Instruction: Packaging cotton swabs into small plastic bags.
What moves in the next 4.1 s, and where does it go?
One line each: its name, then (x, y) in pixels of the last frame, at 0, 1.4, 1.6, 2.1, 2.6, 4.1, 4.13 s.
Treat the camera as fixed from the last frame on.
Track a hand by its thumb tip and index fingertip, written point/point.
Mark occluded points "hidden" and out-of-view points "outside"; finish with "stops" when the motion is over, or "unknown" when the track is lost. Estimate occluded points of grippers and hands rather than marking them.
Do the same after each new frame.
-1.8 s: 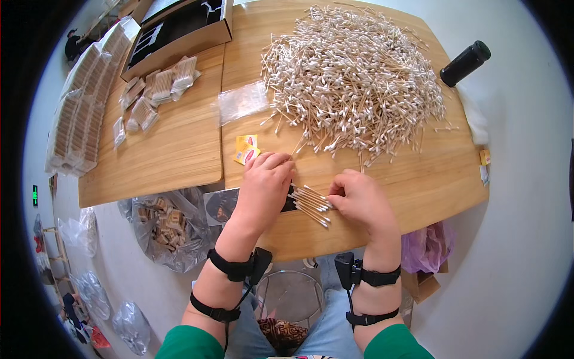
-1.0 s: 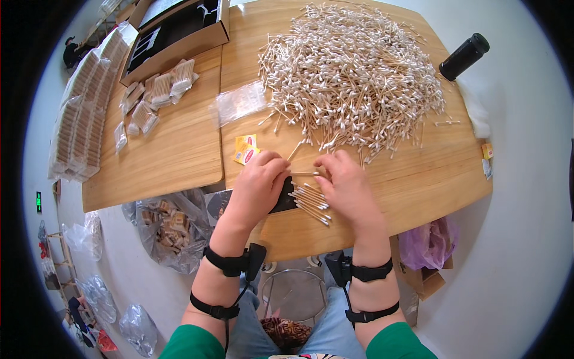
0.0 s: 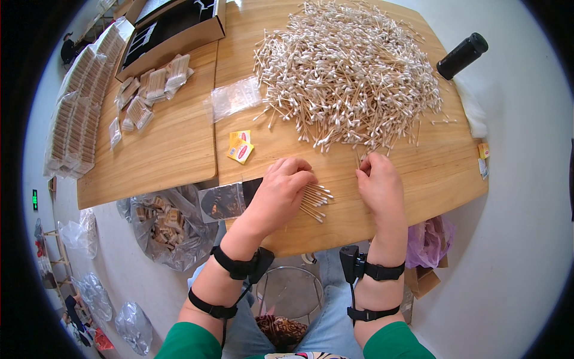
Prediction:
first bunch of cotton swabs: (314, 199) (308, 189) stops
left hand: (303, 189)/(312, 180) (282, 169)/(295, 149) (273, 172)/(290, 149) (271, 174)/(287, 153) (276, 176)/(294, 152) (279, 172)/(298, 154) (279, 171)/(298, 153)
right hand: (360, 172)/(366, 171) (348, 167)/(327, 155) (342, 162)/(317, 151) (340, 163)/(315, 152) (348, 160)/(328, 161) (328, 194)/(326, 205) (327, 194)/(326, 205)

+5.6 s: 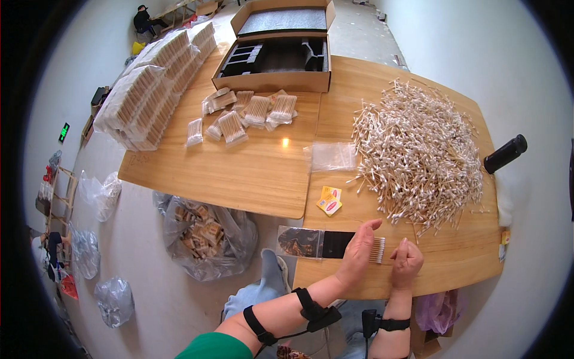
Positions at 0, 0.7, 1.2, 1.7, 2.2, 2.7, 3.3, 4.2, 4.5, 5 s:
filled packet of cotton swabs: (231, 127) (231, 127) (232, 127) (219, 142) (211, 156) stops
left hand: (368, 229)/(379, 222) (240, 152)/(227, 147) (237, 139)/(231, 142) (227, 152)/(233, 153) (348, 248)/(351, 237) (367, 253)/(371, 235) (373, 241)/(375, 216) (366, 245)/(367, 220) stops
right hand: (406, 239)/(397, 257) (408, 236)/(398, 254) (405, 235)/(396, 253) (402, 232)/(391, 248) (393, 232)/(386, 245) (397, 231)/(386, 243) (407, 236)/(395, 245) (389, 249)/(385, 258) (389, 248)/(384, 256) (391, 245)/(386, 253)

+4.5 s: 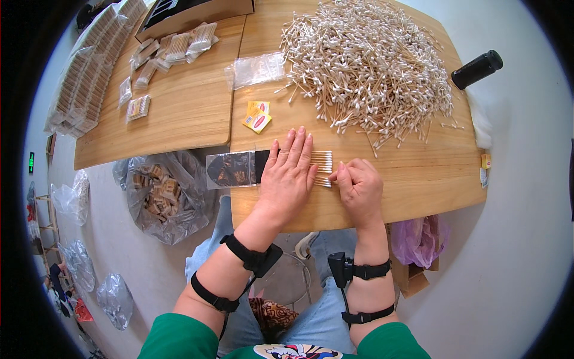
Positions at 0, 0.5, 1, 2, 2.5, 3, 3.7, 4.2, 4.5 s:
first bunch of cotton swabs: (320, 169) (320, 170) (320, 168) (320, 169) (315, 167) (288, 165) (258, 164) (250, 167) (247, 167)
right hand: (339, 165)/(337, 177) (342, 161)/(339, 172) (343, 158)/(338, 169) (338, 154)/(335, 157) (316, 183)/(323, 151) (303, 180)/(304, 148) (269, 180)/(267, 149) (263, 185)/(285, 142) (253, 187)/(279, 144)

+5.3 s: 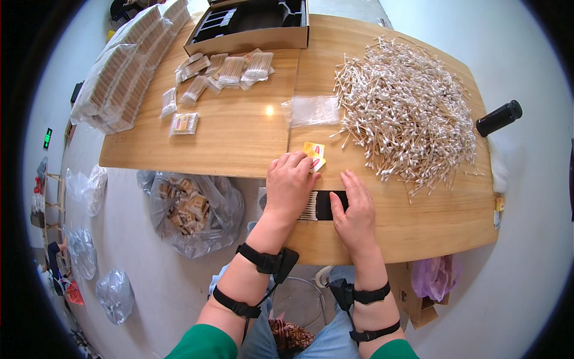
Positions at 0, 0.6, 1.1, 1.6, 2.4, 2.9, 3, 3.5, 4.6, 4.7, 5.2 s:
yellow paper label: (316, 162) (314, 162) (312, 161) (313, 161) (312, 161) (309, 159) (301, 161) (327, 189) (300, 204) stops
left hand: (316, 176)/(311, 161) (305, 165)/(304, 161) (304, 164)/(301, 165) (304, 164)/(302, 166) (303, 163)/(302, 165) (301, 164)/(299, 163) (295, 164)/(294, 163) (306, 194)/(311, 183) (288, 183)/(280, 158) (288, 183)/(281, 158) (301, 178)/(301, 154)
right hand: (332, 196)/(344, 174) (336, 198)/(342, 178) (336, 197)/(342, 178) (336, 197)/(342, 179) (337, 198)/(342, 179) (338, 197)/(343, 179) (341, 195)/(345, 177) (331, 190)/(329, 187) (303, 203)/(307, 192) (309, 203)/(315, 189) (394, 190)/(414, 171)

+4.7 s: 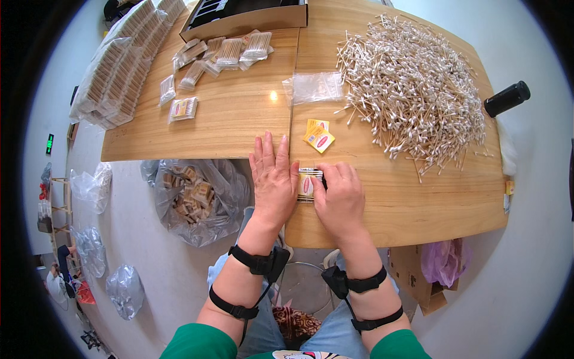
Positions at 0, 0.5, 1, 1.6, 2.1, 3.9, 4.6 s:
second bunch of cotton swabs: hidden hidden (394, 155) (389, 171) (375, 177) (371, 198) (370, 197)
left hand: (293, 163)/(284, 137) (307, 158)/(305, 133) (354, 174)/(362, 153) (364, 179)/(366, 165) (360, 180)/(359, 173) (359, 182)/(359, 179) (359, 191)/(359, 188)
right hand: (315, 183)/(321, 169) (404, 169)/(424, 149) (372, 176)/(392, 152) (399, 183)/(400, 169) (383, 184)/(390, 176) (386, 190)/(391, 183) (389, 184)/(391, 182)

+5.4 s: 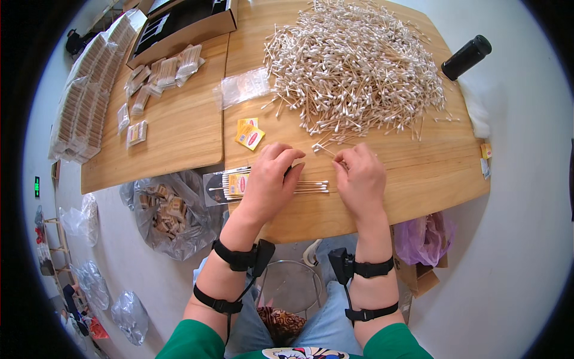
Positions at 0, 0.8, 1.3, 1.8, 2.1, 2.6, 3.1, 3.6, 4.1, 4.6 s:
left hand: (300, 168)/(301, 158) (301, 166)/(309, 161) (296, 169)/(306, 164) (295, 169)/(306, 159) (296, 168)/(309, 154) (297, 168)/(311, 153) (297, 174)/(317, 164) (298, 169)/(308, 158) stops
right hand: (336, 163)/(340, 162) (365, 157)/(366, 149) (339, 173)/(339, 169) (338, 169)/(342, 159) (343, 164)/(345, 155) (345, 156)/(348, 149) (327, 155)/(342, 151) (339, 162)/(344, 159) (334, 168)/(335, 160) (330, 164)/(334, 160)

